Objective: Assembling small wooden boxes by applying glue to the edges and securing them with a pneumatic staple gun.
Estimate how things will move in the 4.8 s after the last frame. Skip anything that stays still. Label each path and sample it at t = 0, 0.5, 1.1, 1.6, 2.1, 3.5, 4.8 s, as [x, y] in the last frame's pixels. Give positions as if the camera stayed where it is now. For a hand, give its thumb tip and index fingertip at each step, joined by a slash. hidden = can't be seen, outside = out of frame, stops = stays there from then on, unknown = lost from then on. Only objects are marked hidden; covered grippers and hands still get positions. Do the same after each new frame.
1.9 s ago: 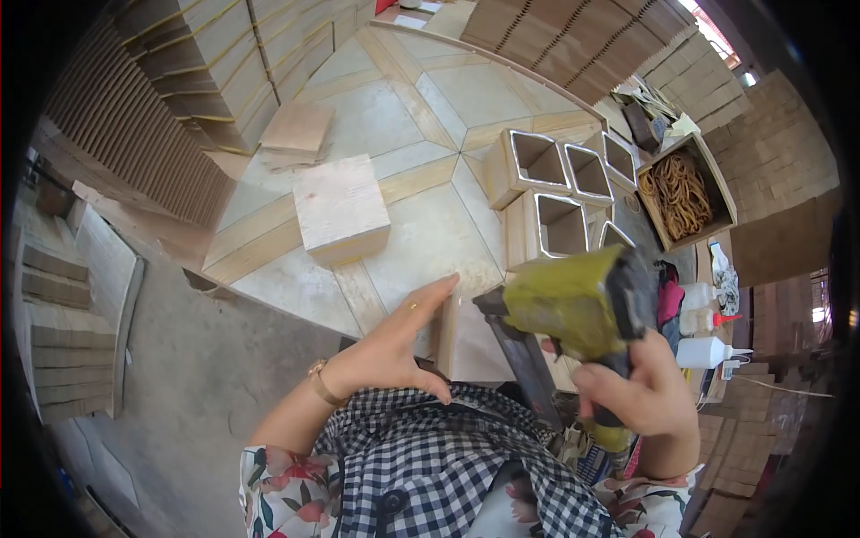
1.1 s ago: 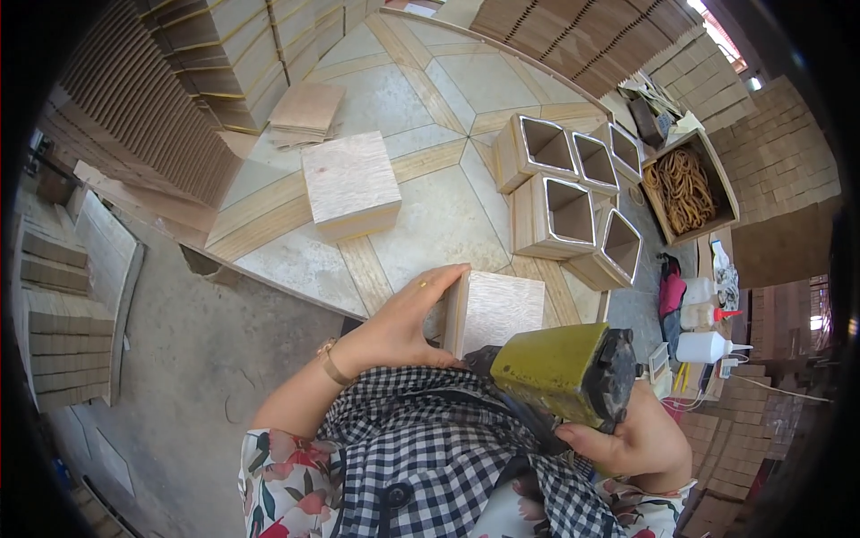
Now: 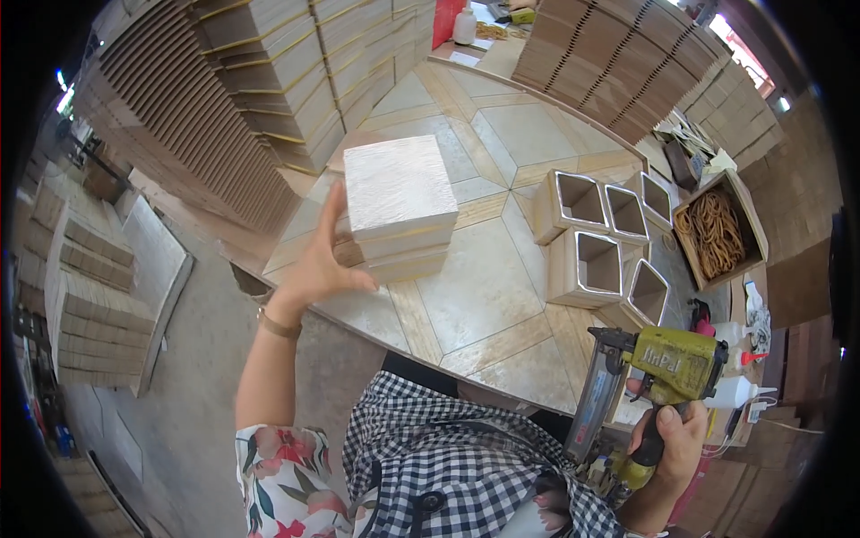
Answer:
yellow-green pneumatic staple gun: [668, 363] [673, 365] [680, 373] [679, 376] [678, 374] [657, 374] [636, 380]
closed wooden box: [399, 195] [477, 114] [491, 98] stops
closed wooden box: [407, 261] [473, 172] [479, 158] stops
wooden box frame with glued rim: [586, 268] [586, 268] [592, 266] [542, 308] stops
thin square plywood panel: hidden hidden hidden hidden [350, 160] [547, 305] [548, 303]
left hand: [378, 280]/[346, 187] [458, 193]/[431, 131] [554, 317]/[558, 236] [474, 340]/[499, 258] [326, 187]/[352, 137] [525, 348]/[550, 276] [504, 337]/[535, 257]
right hand: [663, 409]/[656, 375] [670, 408]/[661, 384] [676, 406]/[664, 386] [668, 415]/[663, 400] [673, 412]/[666, 389] [650, 414]/[641, 386] [622, 430]/[624, 402]

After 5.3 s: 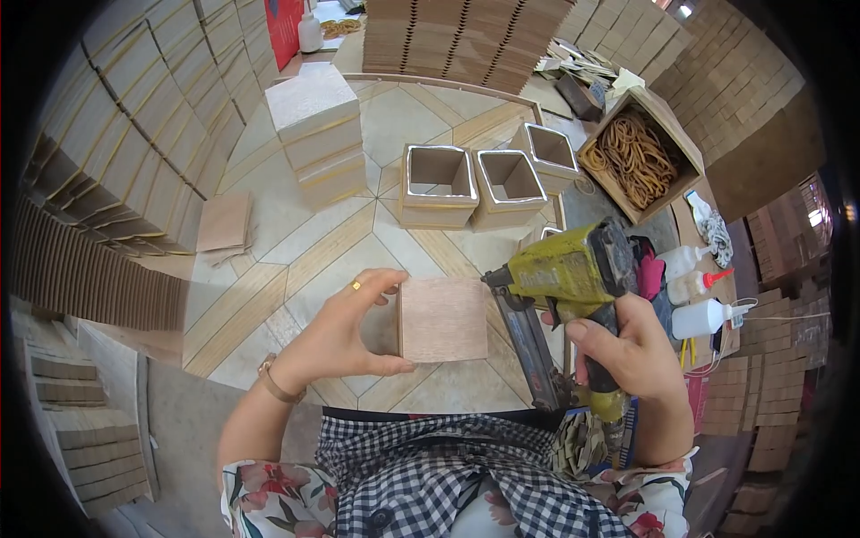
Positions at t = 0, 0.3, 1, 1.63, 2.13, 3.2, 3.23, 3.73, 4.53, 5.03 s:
yellow-green pneumatic staple gun: [564, 272] [562, 267] [558, 261] [480, 244] [511, 304] [651, 313] [660, 310] [633, 321] [624, 328] [631, 326]
wooden box frame with glued rim: [441, 323] [442, 322] [438, 324] [423, 326] [430, 324] [372, 266] [348, 235] [307, 70] stops
wooden box frame with glued rim: [438, 184] [438, 184] [438, 184] [438, 184] [438, 184] [438, 184] [438, 184] [438, 184] [437, 192] [409, 296]
thin square plywood panel: [443, 319] [444, 319] [441, 321] [426, 323] [435, 319] [367, 261] [341, 228] [296, 27] stops
left hand: [409, 374]/[408, 276] [408, 371]/[408, 279] [412, 377]/[408, 279] [415, 376]/[410, 279] [423, 378]/[410, 276] [356, 330]/[318, 221] [340, 304]/[296, 190] [285, 91]/[270, 51] [430, 241]/[404, 162] [229, 255]/[243, 193]
right hand: [568, 330]/[562, 311] [563, 327]/[557, 309] [565, 323]/[560, 305] [487, 313]/[482, 289] [521, 380]/[513, 351] [650, 378]/[631, 329] [656, 372]/[638, 327] [634, 367]/[623, 339] [627, 375]/[616, 352] [626, 378]/[614, 368]

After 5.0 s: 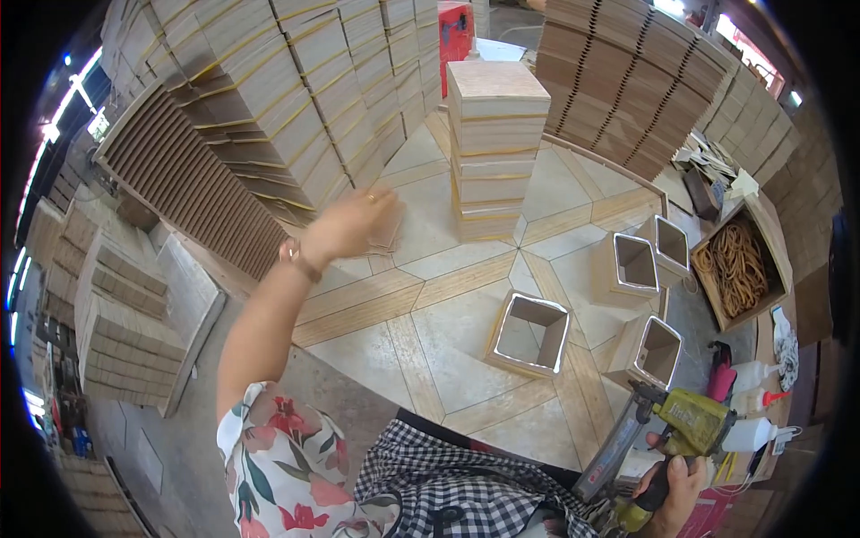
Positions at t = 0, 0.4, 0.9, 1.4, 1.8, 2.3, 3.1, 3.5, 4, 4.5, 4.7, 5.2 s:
yellow-green pneumatic staple gun: [692, 420] [679, 421] [668, 426] [666, 426] [665, 424] [653, 408] [628, 401] [620, 404] [644, 316] [635, 308] [644, 287] [580, 262]
thin square plywood panel: [383, 225] [407, 221] [548, 333] [547, 333] [544, 331] [536, 331] [537, 329] [535, 329] [536, 330] [535, 329] [533, 329] [520, 330]
left hand: [366, 249]/[397, 200] [374, 265]/[399, 198] [497, 367]/[541, 305] [496, 365]/[539, 307] [489, 370]/[536, 294] [490, 373]/[514, 286] stops
right hand: [673, 465]/[666, 454] [667, 462]/[664, 433] [658, 465]/[648, 438] [655, 465]/[648, 436] [654, 463]/[648, 435] [640, 458]/[640, 420] [611, 456]/[611, 427] [602, 455]/[607, 429] [634, 368]/[632, 357] [630, 358]/[626, 347] [631, 339]/[630, 333] [579, 312]/[574, 312]

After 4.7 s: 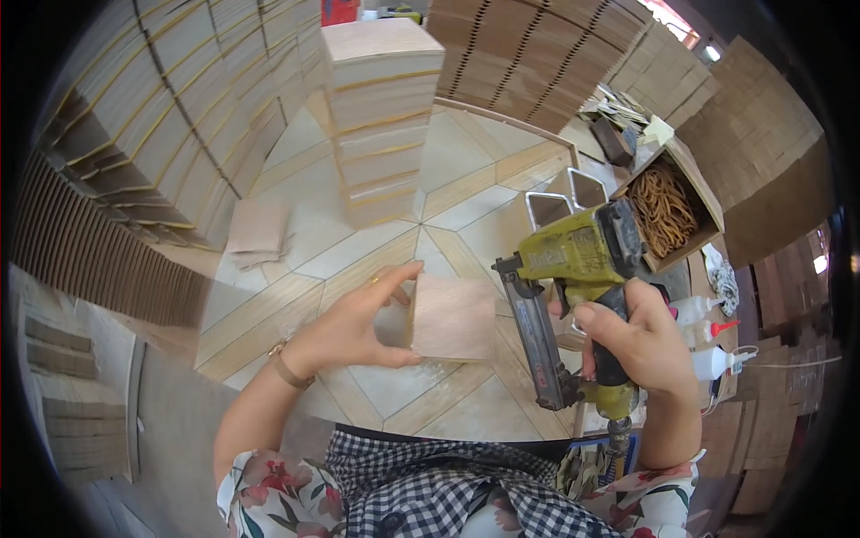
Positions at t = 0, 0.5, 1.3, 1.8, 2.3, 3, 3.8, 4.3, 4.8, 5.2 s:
yellow-green pneumatic staple gun: [575, 253] [496, 238] [511, 346] [517, 334] [649, 353] [630, 360] [652, 389] [660, 387] [642, 377] [630, 382]
wooden box frame with glued rim: [451, 321] [438, 322] [448, 316] [449, 312] outside [391, 2] stops
wooden box frame with glued rim: [594, 310] [594, 310] [594, 310] [594, 310] [594, 310] [594, 310] [594, 310] [509, 351] [471, 359] [471, 359]
thin square plywood panel: [454, 317] [441, 320] [452, 307] [453, 307] outside outside outside outside outside hidden
thin square plywood panel: [258, 226] [258, 226] [258, 226] [258, 226] [258, 226] [258, 226] [258, 226] [258, 226] [265, 226] [334, 265]
left hand: [413, 364]/[422, 273] [419, 364]/[422, 270] [423, 370]/[424, 275] [422, 366]/[421, 277] [338, 23]/outside [349, 7]/outside [529, 350]/[533, 271] [473, 390]/[487, 297] [240, 247]/[260, 190] [306, 310]/[339, 221]
right hand: [570, 313]/[566, 303] [505, 295]/[497, 293] [521, 416]/[510, 381] [532, 404]/[525, 375] [646, 397]/[635, 372] [628, 399]/[616, 382] [643, 426]/[631, 407] [652, 425]/[637, 416] [635, 416]/[622, 408] [625, 424]/[611, 396]

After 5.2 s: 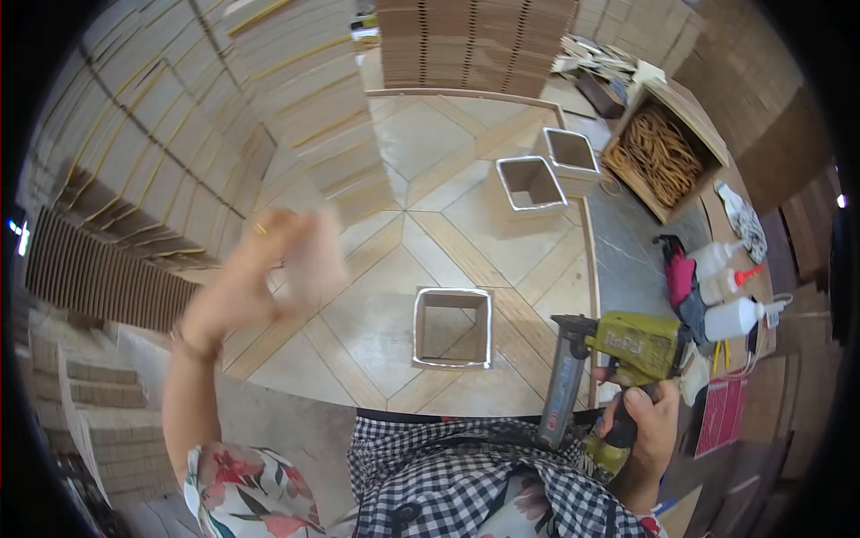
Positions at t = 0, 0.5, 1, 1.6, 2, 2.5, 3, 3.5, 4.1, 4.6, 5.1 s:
yellow-green pneumatic staple gun: [636, 346] [633, 353] [630, 350] [622, 350] [616, 359] [591, 379] [585, 381] [604, 340] [576, 282] [530, 265] [478, 251]
thin square plywood panel: [312, 261] [457, 328] [458, 328] [457, 328] [458, 329] [457, 327] [457, 328] [459, 329] [460, 329] [457, 330] [450, 333]
left hand: [299, 306]/[313, 222] [424, 372]/[461, 309] [426, 372]/[460, 310] [426, 379]/[460, 311] [415, 381]/[421, 274] [420, 374]/[427, 287] [417, 372]/[426, 286] [415, 375]/[428, 286] [418, 377]/[429, 285] [424, 384]/[428, 286] [429, 380]/[425, 277]
right hand: [631, 393]/[618, 362] [632, 398]/[617, 366] [627, 395]/[613, 365] [621, 394]/[607, 366] [611, 417]/[607, 367] [586, 445]/[582, 398] [584, 445]/[582, 386] [600, 405]/[590, 369] [575, 345]/[573, 325] [541, 332]/[536, 315] [487, 321]/[488, 299]

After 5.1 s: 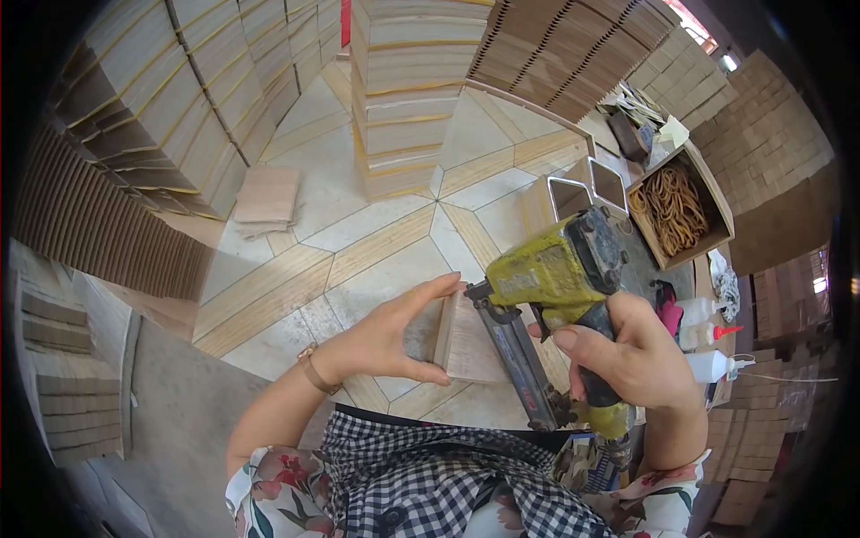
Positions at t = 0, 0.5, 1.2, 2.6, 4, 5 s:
yellow-green pneumatic staple gun: [551, 269] [584, 314] [541, 380] [639, 350] [631, 349] [629, 367]
wooden box frame with glued rim: [466, 342] [471, 335] [480, 326] outside outside outside
thin square plywood panel: [474, 340] [479, 333] [489, 320] hidden hidden hidden
thin square plywood panel: [267, 195] [267, 195] [267, 195] [267, 195] hidden [520, 317]
right hand: [554, 340]/[546, 317] [587, 385]/[573, 348] [543, 442]/[542, 414] [638, 386]/[626, 374] [633, 386]/[628, 380] [629, 404]/[610, 380]

